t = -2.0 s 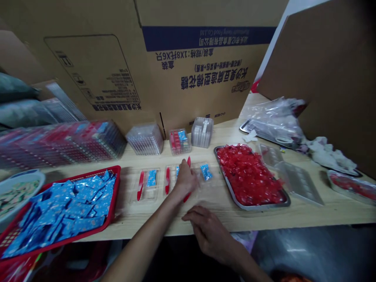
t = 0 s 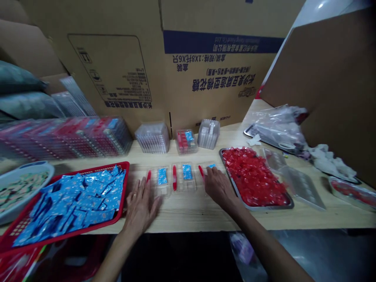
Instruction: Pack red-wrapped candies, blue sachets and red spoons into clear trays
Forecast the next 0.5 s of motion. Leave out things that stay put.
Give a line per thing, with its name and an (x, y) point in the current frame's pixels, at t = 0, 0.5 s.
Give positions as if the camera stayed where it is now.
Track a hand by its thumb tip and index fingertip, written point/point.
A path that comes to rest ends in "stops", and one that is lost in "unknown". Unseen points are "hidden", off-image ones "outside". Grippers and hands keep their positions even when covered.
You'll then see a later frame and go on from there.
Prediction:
left hand: (157, 197)/(151, 179) (187, 194)/(186, 177)
right hand: (208, 176)/(206, 173) (197, 197)/(201, 179)

